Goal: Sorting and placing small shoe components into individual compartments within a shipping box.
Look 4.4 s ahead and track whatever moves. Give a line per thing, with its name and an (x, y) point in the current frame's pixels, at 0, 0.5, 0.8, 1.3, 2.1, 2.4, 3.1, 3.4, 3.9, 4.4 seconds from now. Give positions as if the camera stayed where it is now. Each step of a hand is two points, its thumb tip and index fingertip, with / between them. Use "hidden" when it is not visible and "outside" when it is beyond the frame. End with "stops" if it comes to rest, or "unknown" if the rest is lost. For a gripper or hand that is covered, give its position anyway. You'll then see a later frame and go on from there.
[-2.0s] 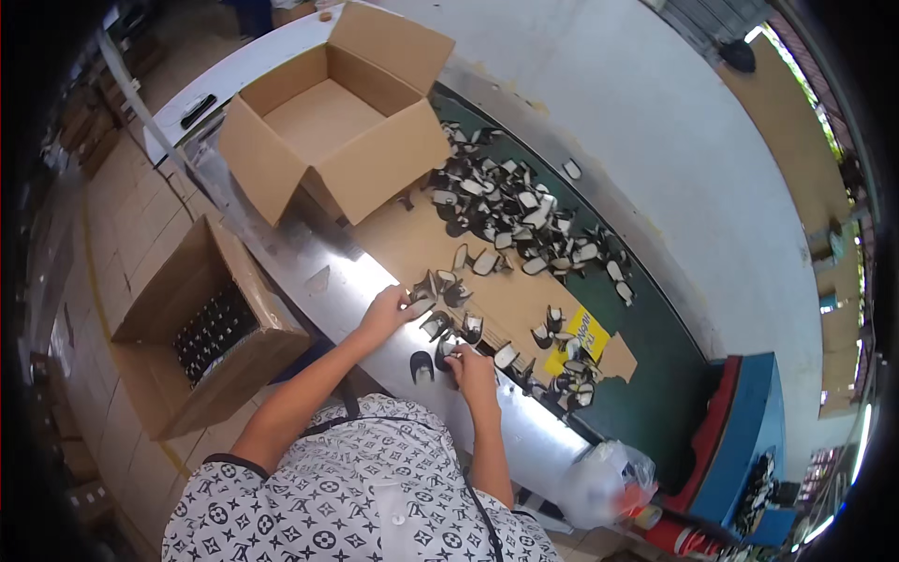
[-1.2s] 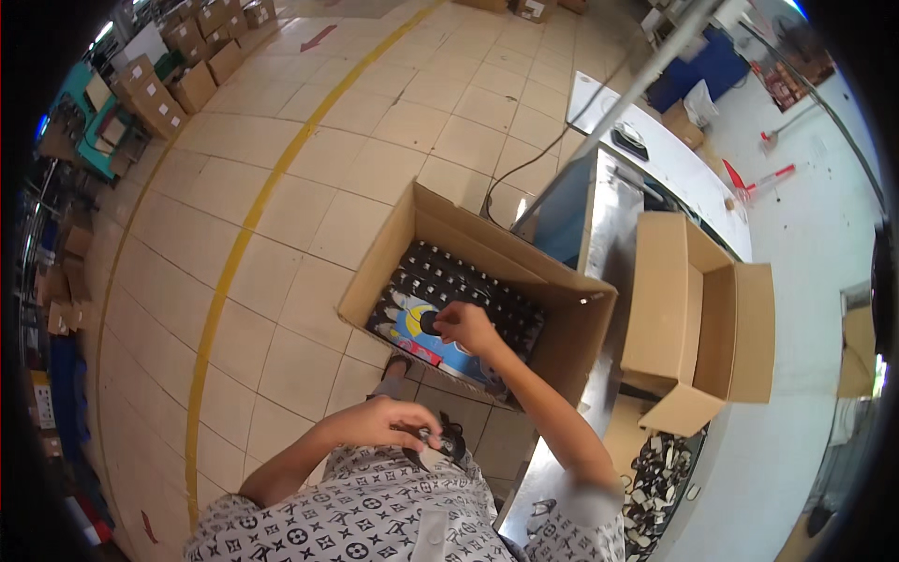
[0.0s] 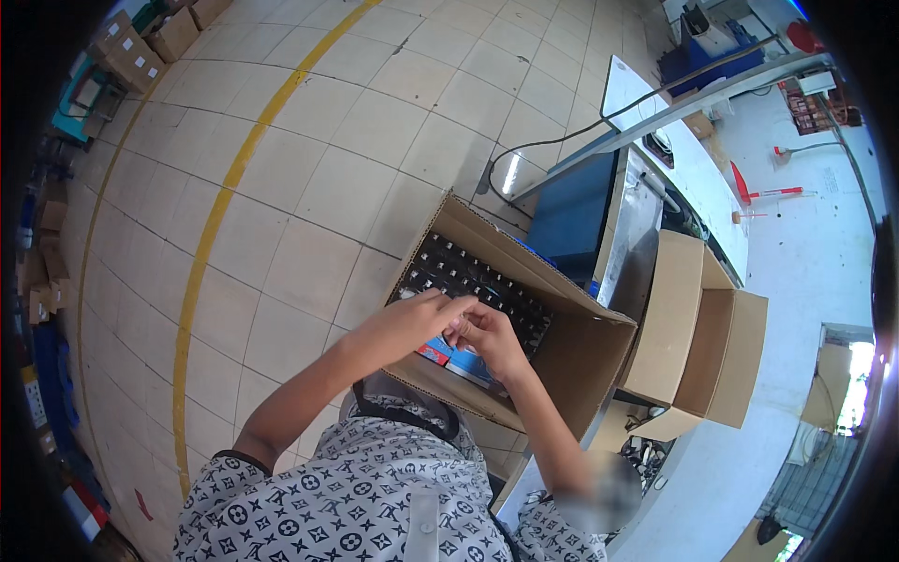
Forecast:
black and white shoe component: (458, 322) (412, 322) (421, 323) hidden hidden hidden hidden hidden hidden hidden
black and white shoe component: (545, 489) (545, 489) (545, 489) (545, 489) (572, 434) (456, 322) (407, 324) (403, 315) hidden hidden
black and white shoe component: (545, 519) (545, 519) (545, 519) (545, 519) (533, 515) (560, 491) (558, 490) (565, 493) (523, 379) (438, 320)
left hand: (443, 331)/(465, 304) (339, 334)/(341, 299) (340, 346)/(344, 319) (538, 485)/(551, 477) (556, 436)/(570, 424) (453, 331)/(455, 310) (390, 335)/(391, 330) (380, 333)/(381, 330) (440, 307)/(443, 289) (406, 344)/(417, 334)
right hand: (452, 321)/(448, 317) (409, 330)/(414, 318) (412, 334)/(422, 320) (547, 511)/(558, 513) (519, 502)/(526, 504) (558, 489)/(553, 482) (558, 495)/(551, 485) (572, 499)/(555, 492) (520, 364)/(516, 362) (435, 318)/(437, 322)

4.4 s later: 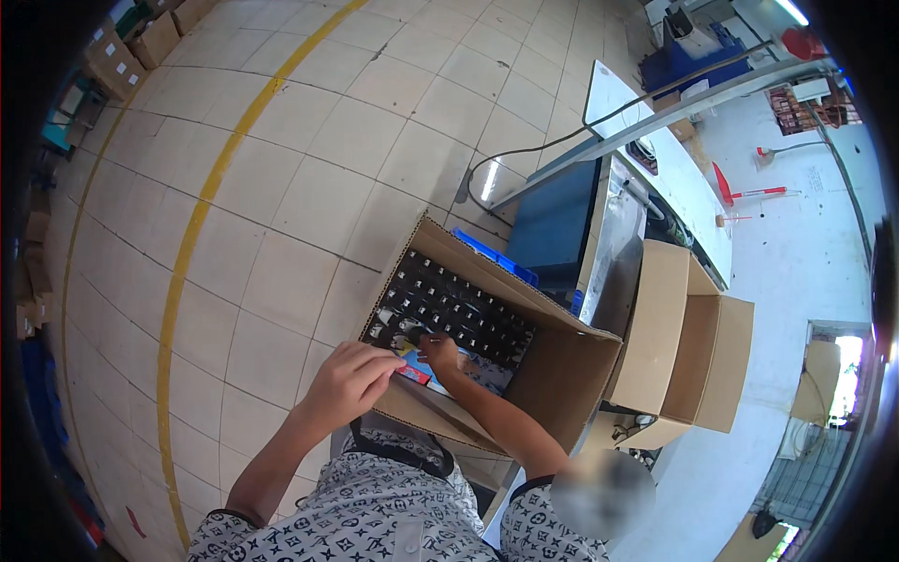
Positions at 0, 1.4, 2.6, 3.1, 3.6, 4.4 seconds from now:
black and white shoe component: hidden (587, 486) (404, 440) (418, 435) (416, 369) (393, 357)
black and white shoe component: hidden (560, 515) (405, 345) (405, 351) hidden hidden
left hand: (387, 373)/(398, 362) (591, 488)/(589, 483) (398, 471)/(419, 461) (413, 463)/(435, 451) (396, 390)/(415, 365) (359, 371)/(381, 358)
right hand: (417, 336)/(419, 340) (560, 521)/(559, 519) (404, 357)/(408, 343) (405, 361)/(409, 349) (442, 355)/(447, 346) (388, 366)/(394, 357)

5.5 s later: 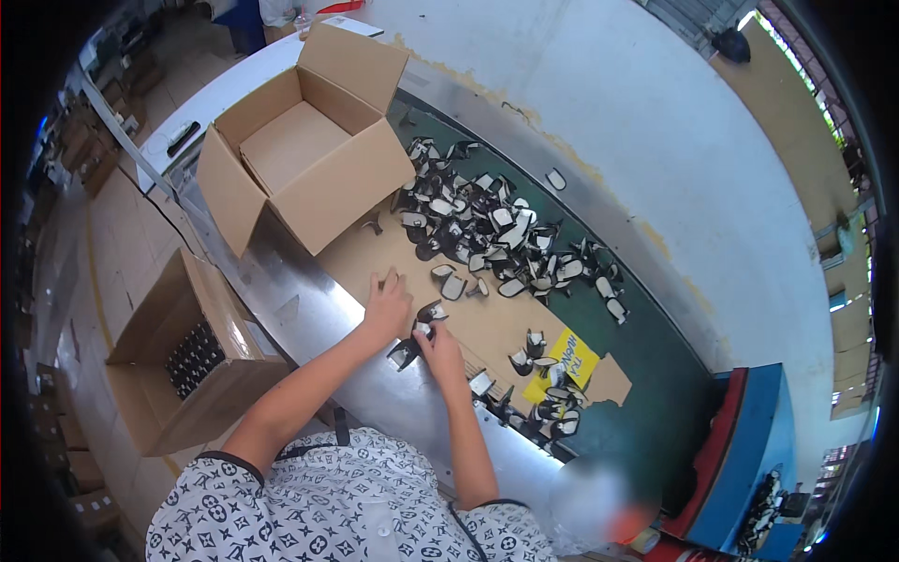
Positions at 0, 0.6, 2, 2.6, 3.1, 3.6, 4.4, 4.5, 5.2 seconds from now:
black and white shoe component: (431, 315) (364, 324) (147, 397) (211, 396) (258, 384) (251, 389) hidden hidden hidden
black and white shoe component: (423, 332) (436, 368) hidden hidden hidden hidden hidden hidden hidden
left hand: (409, 317)/(407, 304) (360, 327)/(362, 315) (151, 409)/(150, 397) (142, 396)/(132, 379) (169, 383)/(172, 371) (229, 399)/(232, 397) (222, 399)/(224, 398) (223, 406)/(226, 404) (213, 431)/(214, 430)
right hand: (418, 335)/(433, 327) (429, 367)/(436, 358) (191, 387)/(189, 374) (213, 389)/(216, 386) (255, 390)/(258, 382) (250, 398)/(256, 394) (250, 397)/(255, 383) (210, 371)/(220, 360) (407, 371)/(421, 357)

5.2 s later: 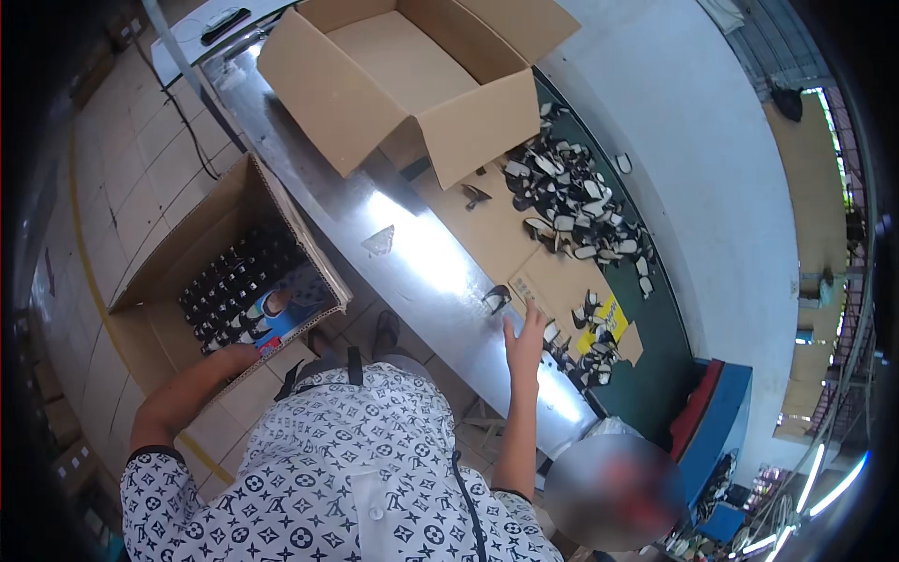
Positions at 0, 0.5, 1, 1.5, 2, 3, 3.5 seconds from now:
black and white shoe component: (496, 298) (370, 232) (298, 341) (280, 332) hidden hidden hidden
black and white shoe component: hidden hidden hidden hidden (555, 332) (560, 323) (471, 315)
black and white shoe component: hidden hidden hidden hidden (565, 243) (529, 257) (466, 335)
left hand: (255, 368)/(253, 365) (200, 356)/(195, 348) (214, 368)/(208, 358) (208, 367)/(202, 354) (431, 275)/(439, 254) (504, 263)/(509, 260) (474, 369)/(480, 363)
right hand: (514, 317)/(526, 305) (398, 242)/(392, 234) (312, 343)/(306, 342) (293, 330)/(285, 326) (544, 339)/(573, 338) (557, 320)/(560, 316) (476, 308)/(474, 306)

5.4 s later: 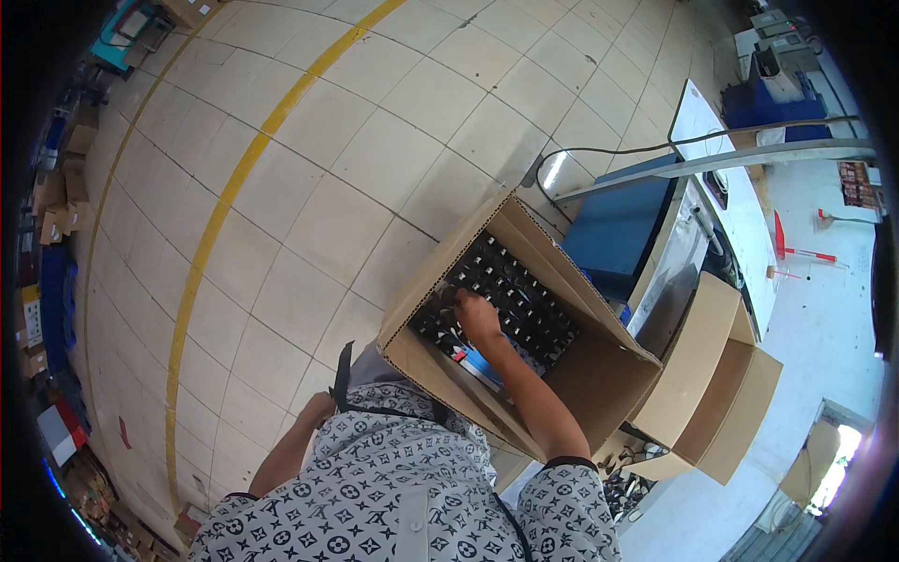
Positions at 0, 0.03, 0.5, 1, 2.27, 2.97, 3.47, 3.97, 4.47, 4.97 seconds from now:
right hand: (457, 310)/(458, 299) (457, 310)/(458, 299) (443, 294)/(446, 285) (462, 298)/(467, 290) (477, 328)/(482, 317) (471, 321)/(475, 314) (440, 316)/(443, 312) (428, 317)/(435, 314) (446, 329)/(455, 324) (437, 326)/(444, 320)

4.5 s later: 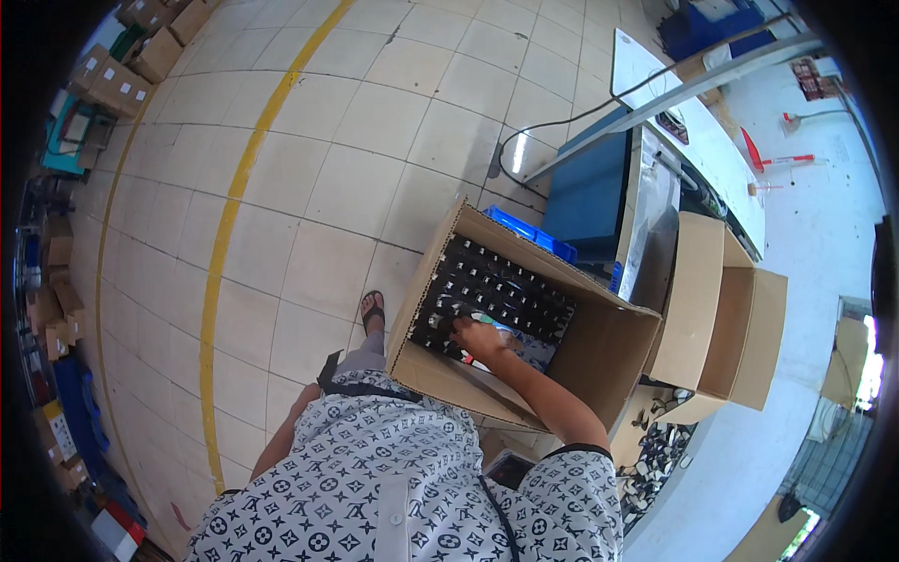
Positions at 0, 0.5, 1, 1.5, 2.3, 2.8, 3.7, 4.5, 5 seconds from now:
left hand: (324, 380)/(316, 388) (330, 387)/(323, 393) (333, 384)/(328, 392) (338, 395)/(331, 398) (337, 397)/(332, 395) (334, 402)/(331, 399) (335, 400)/(329, 406) stops
right hand: (451, 336)/(457, 328) (441, 336)/(446, 328) (469, 349)/(470, 336) (453, 341)/(456, 330) (461, 322)/(463, 311) (456, 353)/(460, 341) (445, 352)/(455, 348) (421, 339)/(436, 341) (428, 339)/(438, 346)

